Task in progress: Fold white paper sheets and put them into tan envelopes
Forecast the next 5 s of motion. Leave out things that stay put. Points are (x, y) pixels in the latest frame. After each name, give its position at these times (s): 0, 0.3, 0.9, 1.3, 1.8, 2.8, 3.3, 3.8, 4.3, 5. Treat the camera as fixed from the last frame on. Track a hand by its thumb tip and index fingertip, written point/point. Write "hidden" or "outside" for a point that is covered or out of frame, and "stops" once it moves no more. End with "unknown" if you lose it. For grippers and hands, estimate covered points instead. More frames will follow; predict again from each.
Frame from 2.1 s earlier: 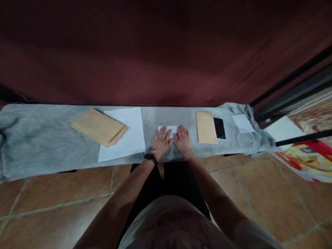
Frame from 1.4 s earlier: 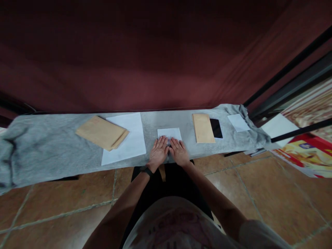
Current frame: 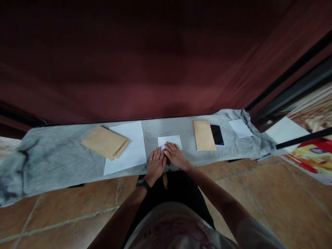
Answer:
left hand: (164, 159)/(164, 150) (168, 148)/(165, 140) (168, 148)/(163, 139) (167, 150)/(167, 142) (166, 152)/(168, 143) (165, 158)/(161, 148) (167, 161)/(167, 151) (175, 153)/(175, 145) (179, 145)/(180, 138) (178, 147)/(180, 139)
right hand: (166, 153)/(164, 146) (168, 148)/(166, 141) (175, 145)/(177, 137) (176, 145)/(178, 138) (169, 153)/(170, 145) (177, 152)/(179, 144) (167, 157)/(167, 148) (175, 156)/(174, 146) (174, 156)/(173, 149) (175, 156)/(173, 149)

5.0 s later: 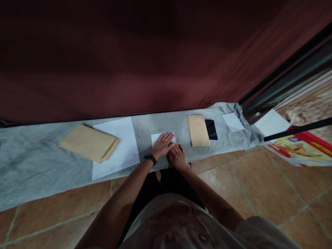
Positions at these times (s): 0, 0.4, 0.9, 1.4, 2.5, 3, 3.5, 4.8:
left hand: (173, 144)/(174, 136) (172, 143)/(170, 134) (161, 148)/(159, 138) (162, 148)/(156, 138) (165, 154)/(167, 145) (161, 151)/(158, 142) unknown
right hand: (170, 154)/(168, 146) (169, 153)/(169, 145) (166, 147)/(166, 140) (168, 141)/(171, 133) (172, 145)/(175, 136) (168, 152)/(170, 142) (168, 153)/(169, 143) (164, 156)/(163, 147)

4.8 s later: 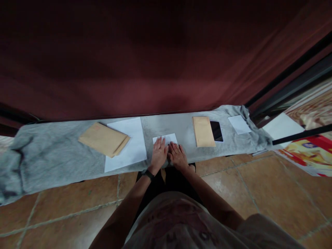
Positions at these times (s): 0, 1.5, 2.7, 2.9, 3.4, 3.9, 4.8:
left hand: (166, 147)/(164, 139) (167, 148)/(162, 139) (163, 159)/(164, 150) (164, 159)/(164, 150) (163, 160)/(164, 151) (171, 155)/(168, 147) (177, 145)/(176, 136)
right hand: (169, 154)/(168, 145) (172, 152)/(174, 142) (164, 146)/(163, 138) (168, 144)/(169, 136) (170, 149)/(173, 139) (173, 155)/(174, 145) (174, 160)/(174, 151)

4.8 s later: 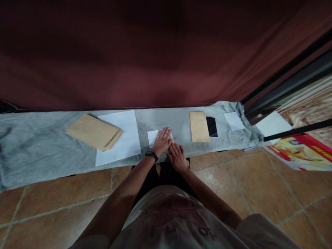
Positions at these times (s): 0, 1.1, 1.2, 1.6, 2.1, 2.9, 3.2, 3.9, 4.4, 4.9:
left hand: (173, 140)/(172, 131) (160, 153)/(157, 143) (156, 151)/(154, 142) (154, 144)/(151, 137) (154, 139)/(156, 137) (154, 143)/(152, 133) (172, 153)/(170, 142) (167, 155)/(164, 142) (151, 150)/(151, 142) (109, 141)/(85, 141)
right hand: (169, 155)/(169, 146) (170, 151)/(170, 142) (170, 151)/(170, 142) (169, 151)/(170, 142) (168, 142)/(165, 136) (171, 142)/(173, 144) unknown

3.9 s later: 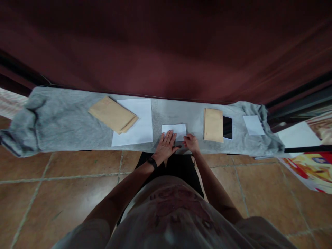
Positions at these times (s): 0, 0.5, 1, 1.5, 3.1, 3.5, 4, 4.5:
tan envelope: (112, 114) (112, 114) (110, 113) (105, 113) (143, 130) (147, 140) (156, 146) (161, 146)
left hand: (177, 148)/(176, 135) (163, 140)/(163, 132) (124, 125)/(104, 121) (116, 124)/(105, 128) unknown

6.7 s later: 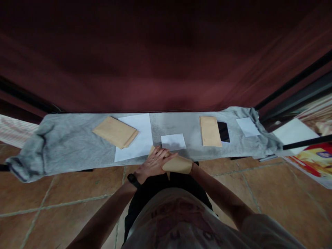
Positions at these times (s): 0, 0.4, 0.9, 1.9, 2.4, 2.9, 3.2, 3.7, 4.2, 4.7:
folded white paper: (173, 142) (173, 142) (173, 142) (174, 142) (174, 141) (182, 139) (180, 145) stops
tan envelope: (171, 160) (170, 161) (160, 152) (151, 149) (150, 149) (150, 149) (150, 149) (157, 150) (159, 150) (160, 150)
left hand: (165, 169)/(175, 154) (165, 169)/(176, 155) (158, 160)/(164, 144) (156, 156)/(154, 139) (156, 156)/(152, 139) (157, 157)/(153, 139) (157, 158)/(153, 140) (162, 160)/(161, 140) (164, 160)/(163, 140) (165, 159)/(165, 140)

